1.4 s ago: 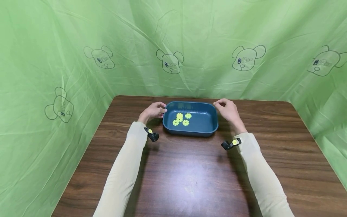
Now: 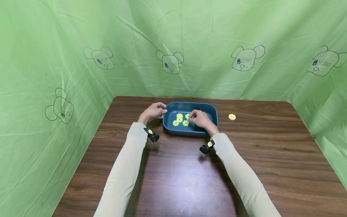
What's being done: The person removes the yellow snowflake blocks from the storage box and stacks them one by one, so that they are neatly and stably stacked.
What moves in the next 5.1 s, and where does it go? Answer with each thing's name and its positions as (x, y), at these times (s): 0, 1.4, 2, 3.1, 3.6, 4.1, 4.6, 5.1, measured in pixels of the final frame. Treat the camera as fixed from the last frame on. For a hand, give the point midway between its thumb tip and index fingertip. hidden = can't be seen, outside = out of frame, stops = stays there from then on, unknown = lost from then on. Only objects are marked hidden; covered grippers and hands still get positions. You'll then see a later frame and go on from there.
yellow snowflake block: (185, 123) (188, 121) (194, 114) (216, 107) (224, 111) (231, 113) (233, 116) (233, 116)
right hand: (188, 119) (191, 120) (197, 113) (221, 106) (228, 111) (235, 112) (237, 116) (237, 116)

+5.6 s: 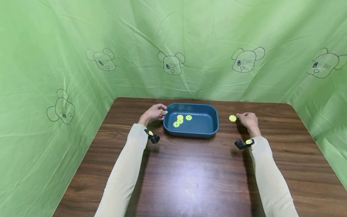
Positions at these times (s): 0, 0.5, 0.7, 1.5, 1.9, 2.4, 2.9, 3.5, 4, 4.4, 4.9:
yellow snowflake block: (189, 118) (189, 118) (189, 118) (189, 118) (189, 118) (189, 118) (188, 117) (189, 117) (189, 114) (194, 111) (203, 107)
right hand: (239, 116) (237, 108) (232, 104) (207, 103) (196, 108) (191, 114) (189, 117) (191, 119) (192, 115) (196, 111) (206, 107)

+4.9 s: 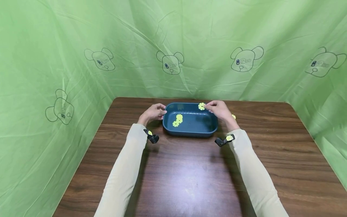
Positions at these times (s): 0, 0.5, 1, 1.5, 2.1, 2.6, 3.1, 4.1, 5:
yellow snowflake block: (202, 106) (210, 107) (214, 109) (221, 110) (229, 114) (232, 116) stops
right hand: (205, 106) (213, 107) (217, 109) (224, 110) (233, 114) (237, 117) (237, 117) (225, 106) (202, 106)

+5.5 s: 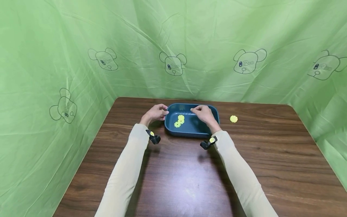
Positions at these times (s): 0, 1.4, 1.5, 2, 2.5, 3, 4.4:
yellow snowflake block: (181, 118) (181, 117) (181, 117) (182, 117) (187, 114) (195, 110) (224, 111)
right hand: (191, 111) (181, 118) (182, 118) (184, 117) (188, 113) (197, 109) (226, 111)

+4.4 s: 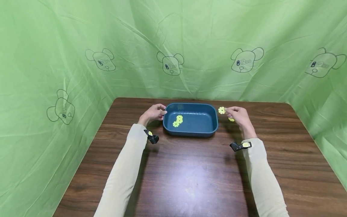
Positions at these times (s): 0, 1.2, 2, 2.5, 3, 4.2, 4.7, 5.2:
yellow snowflake block: (222, 110) (233, 116) stops
right hand: (225, 110) (237, 116) (238, 116) (237, 112) (228, 106) (194, 110) (185, 114) (182, 117)

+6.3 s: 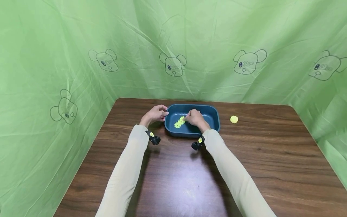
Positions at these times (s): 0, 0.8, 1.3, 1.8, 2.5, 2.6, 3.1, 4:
yellow snowflake block: (183, 119) (189, 115) (196, 111) (205, 112) (217, 113) (219, 113) (228, 115) (235, 117)
right hand: (185, 121) (192, 115) (199, 111) (208, 111) (220, 113) (223, 113) (232, 115) (239, 118)

